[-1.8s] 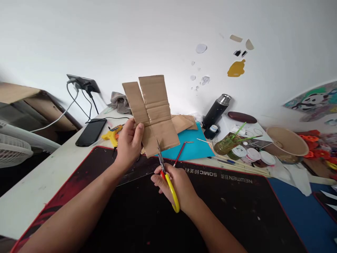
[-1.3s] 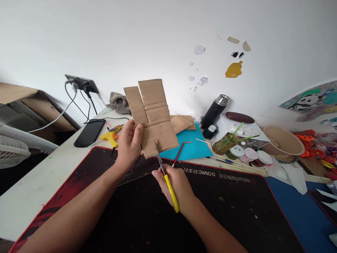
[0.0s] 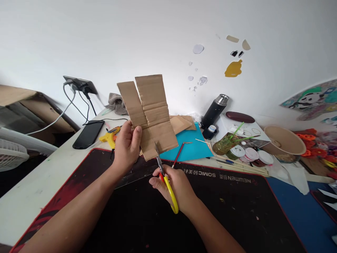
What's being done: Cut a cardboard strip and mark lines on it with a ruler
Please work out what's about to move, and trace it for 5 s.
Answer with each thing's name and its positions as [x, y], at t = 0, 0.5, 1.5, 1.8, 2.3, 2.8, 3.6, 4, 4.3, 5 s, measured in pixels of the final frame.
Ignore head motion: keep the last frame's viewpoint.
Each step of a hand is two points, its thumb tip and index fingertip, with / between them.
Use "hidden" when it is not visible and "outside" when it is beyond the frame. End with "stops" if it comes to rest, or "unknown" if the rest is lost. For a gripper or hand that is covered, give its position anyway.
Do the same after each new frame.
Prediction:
slit brown cardboard piece: [151, 117] [154, 120] [154, 121] [154, 122] [153, 121] [157, 124] [159, 126] stops
left hand: [143, 125]/[143, 125] [145, 126]/[147, 123] [145, 126]/[146, 125] [146, 126]/[146, 124] [146, 126]/[146, 124] [148, 129]/[148, 126] [151, 130]/[150, 128] stops
right hand: [145, 180]/[154, 178] [147, 180]/[154, 179] [157, 172]/[160, 182] [157, 173]/[159, 182] [145, 187]/[154, 179] [145, 185]/[154, 177] [154, 172]/[159, 182] [157, 172]/[160, 183] [156, 172]/[159, 184] [150, 177]/[156, 181]

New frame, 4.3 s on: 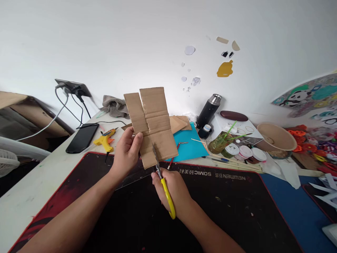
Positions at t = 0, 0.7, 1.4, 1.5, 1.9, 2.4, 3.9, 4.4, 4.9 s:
slit brown cardboard piece: [153, 127] [153, 128] [154, 128] [154, 128] [154, 129] [154, 129] [157, 131] [158, 132] [162, 130]
left hand: [144, 132]/[144, 130] [145, 133]/[144, 131] [146, 134]/[145, 131] [146, 134]/[145, 131] [146, 133]/[145, 132] [146, 133]/[146, 130] [151, 136]/[150, 132] [150, 136]/[150, 131] [144, 138]/[147, 133]
right hand: [152, 173]/[154, 185] [145, 179]/[152, 183] [147, 178]/[153, 182] [146, 178]/[153, 182] [151, 175]/[157, 186] [154, 174]/[157, 184] [149, 179]/[155, 183] [152, 177]/[156, 186] [153, 171]/[157, 183]

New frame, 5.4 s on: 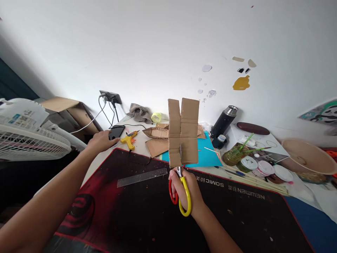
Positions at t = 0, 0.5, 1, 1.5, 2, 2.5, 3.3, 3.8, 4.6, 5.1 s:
right hand: [168, 169]/[170, 181] [168, 169]/[168, 178] [167, 171]/[168, 179] [169, 168]/[170, 179] [170, 163]/[170, 176] [170, 163]/[170, 176] [169, 167]/[174, 185] [169, 167]/[175, 187] [170, 166]/[172, 173] [168, 169]/[170, 169]

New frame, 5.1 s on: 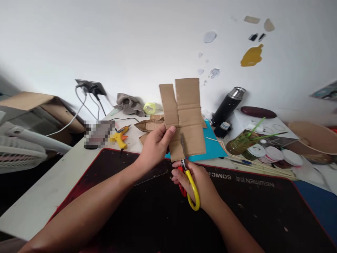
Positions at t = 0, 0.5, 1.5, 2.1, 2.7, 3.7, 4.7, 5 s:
slit brown cardboard piece: [184, 119] [184, 119] [182, 118] [182, 118] [178, 116] [180, 118] [183, 124] [183, 123]
right hand: [170, 168]/[172, 168] [169, 170]/[172, 167] [167, 173]/[171, 166] [168, 173]/[171, 164] [165, 182]/[168, 166] unknown

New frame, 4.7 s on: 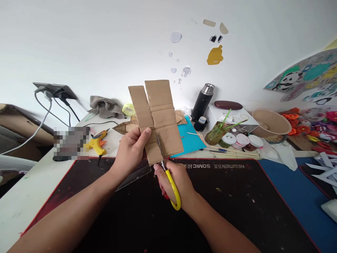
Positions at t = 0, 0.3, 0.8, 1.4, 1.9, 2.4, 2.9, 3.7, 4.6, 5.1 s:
slit brown cardboard piece: [156, 122] [156, 121] [161, 124] [161, 123] [164, 126] [163, 125] [163, 126] [162, 127] [160, 126] [163, 121]
left hand: [155, 128]/[153, 137] [155, 127]/[151, 138] [159, 131]/[155, 141] [160, 131]/[154, 142] [162, 131]/[155, 143] [162, 131]/[154, 143] [163, 134]/[154, 146] [163, 132]/[154, 144] [158, 128]/[149, 146] [164, 132]/[156, 141]
right hand: [152, 165]/[158, 177] [148, 169]/[155, 173] [151, 165]/[158, 178] [150, 167]/[162, 184] [148, 169]/[159, 185] [149, 171]/[159, 185] [148, 173]/[154, 184] [150, 171]/[158, 184] [152, 169]/[159, 181] [154, 166]/[158, 173]

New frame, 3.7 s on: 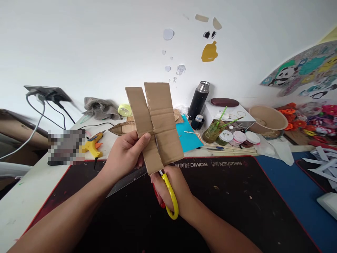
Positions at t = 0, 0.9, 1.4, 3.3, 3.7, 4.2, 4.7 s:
slit brown cardboard piece: [155, 127] [154, 126] [157, 121] [107, 90] [150, 117] [158, 127] [147, 118]
scissors with red and yellow handles: [162, 176] [165, 173] [168, 169] [170, 164] [184, 153] [188, 153] [185, 152]
left hand: [156, 133]/[149, 145] [151, 129]/[144, 148] [157, 133]/[151, 141] [120, 109]/[113, 116] [149, 130]/[147, 135] [154, 138]/[150, 140] [145, 125]/[142, 134]
right hand: [146, 173]/[154, 185] [147, 170]/[155, 181] [150, 167]/[154, 174] [154, 160]/[156, 166] [173, 144]/[172, 159] [176, 143]/[181, 164] [177, 144]/[169, 157]

